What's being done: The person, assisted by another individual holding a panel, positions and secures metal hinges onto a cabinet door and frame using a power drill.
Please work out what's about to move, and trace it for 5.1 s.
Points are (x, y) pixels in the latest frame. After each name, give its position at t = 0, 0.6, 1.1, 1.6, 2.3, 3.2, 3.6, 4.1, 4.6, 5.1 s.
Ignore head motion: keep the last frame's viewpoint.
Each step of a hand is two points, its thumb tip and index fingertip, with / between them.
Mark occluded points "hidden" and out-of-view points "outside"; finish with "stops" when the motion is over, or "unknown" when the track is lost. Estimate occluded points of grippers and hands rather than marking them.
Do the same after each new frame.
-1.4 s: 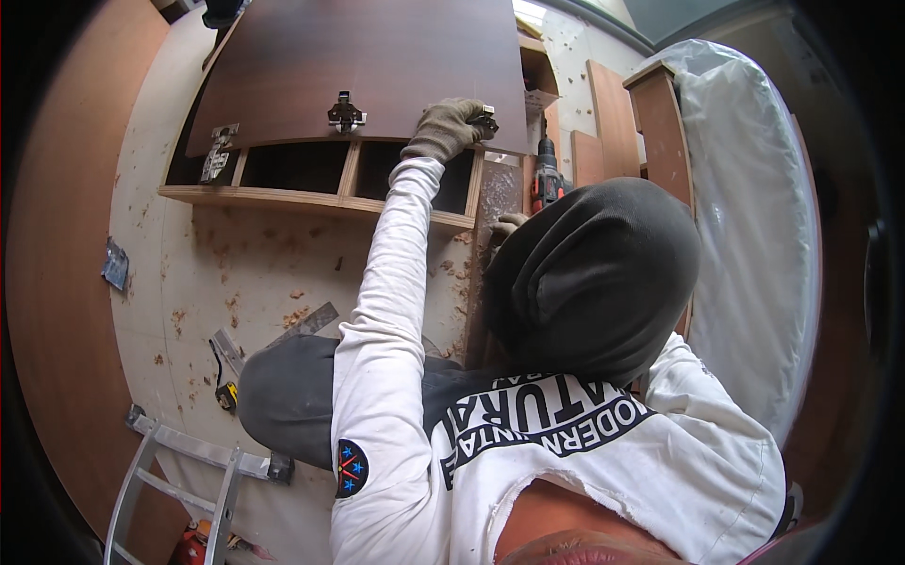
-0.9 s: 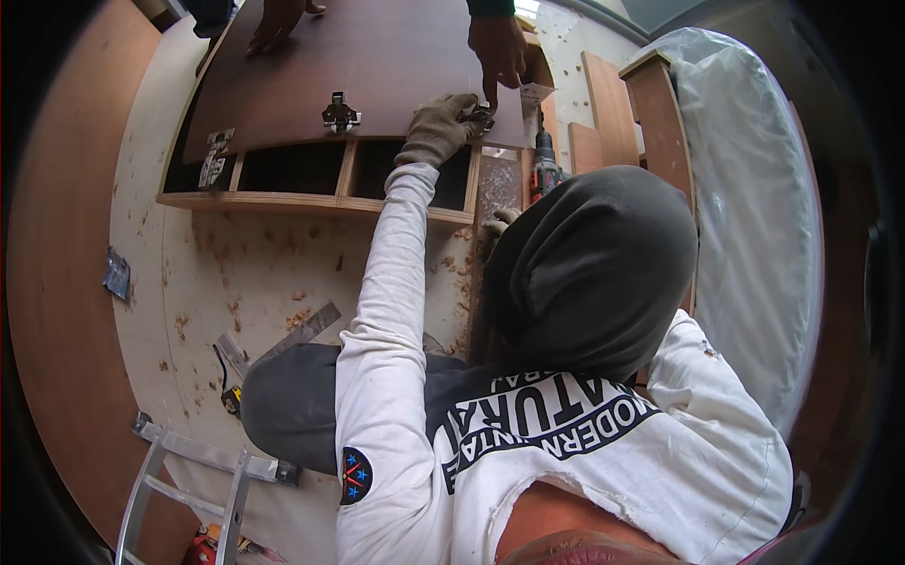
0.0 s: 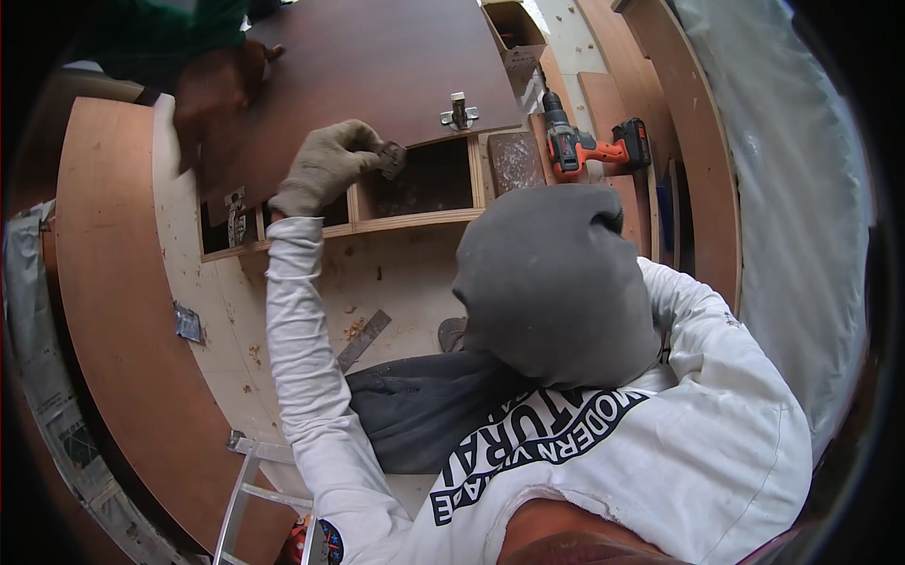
orange and black cordless drill: (583, 147) hidden hidden (580, 156) (627, 103) (555, 51) (528, 62) (526, 56) (514, 62) (532, 50)
left hand: (371, 163)/(374, 147) (372, 240)/(362, 236) (310, 266)/(310, 262) (321, 356)/(322, 356) (300, 312)/(299, 313) (510, 29)/outside (492, 44)/(519, 23) (497, 20)/(509, 9) (491, 14)/outside outside
right hand: (501, 274)/(495, 270) (491, 163)/(489, 159) (543, 136)/(543, 130) (591, 171)/(584, 136) (620, 144)/(598, 119) (568, 87)/(572, 86) (555, 104)/(555, 97) (546, 94)/(549, 92) (542, 99)/(535, 96) (549, 83)/(555, 80)

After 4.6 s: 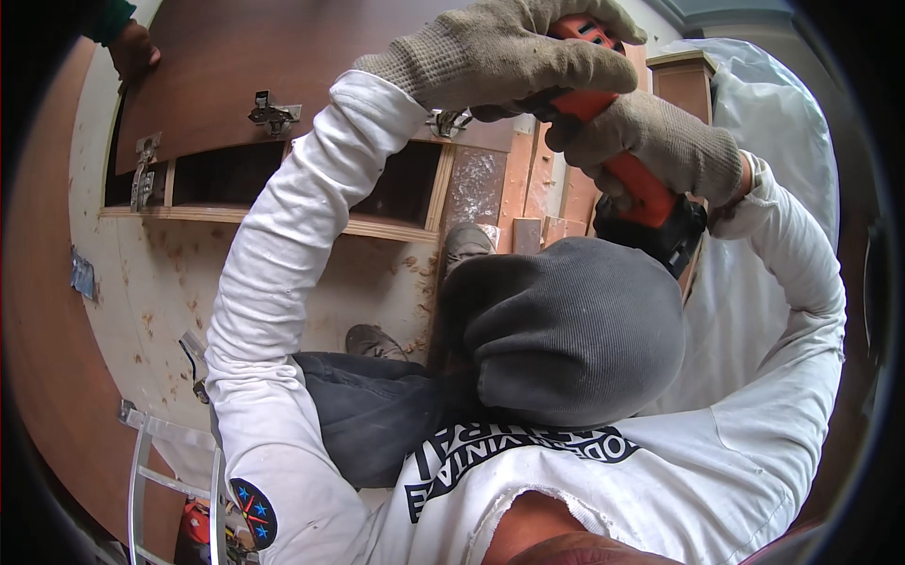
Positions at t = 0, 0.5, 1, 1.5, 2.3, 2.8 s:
orange and black cordless drill: (594, 116) (638, 128) (617, 64) (592, 57) (556, 86) (548, 79)
left hand: (626, 63)/(621, 31) (697, 85)/(678, 32) outside (401, 54)/(413, 37) (488, 14)/(554, 40) outside/(571, 62)
right hand: (589, 162)/(574, 146) (618, 161)/(613, 149) (601, 115)/(588, 101) (574, 95)/(558, 83) (552, 119)/(548, 114) (546, 120)/(539, 105)

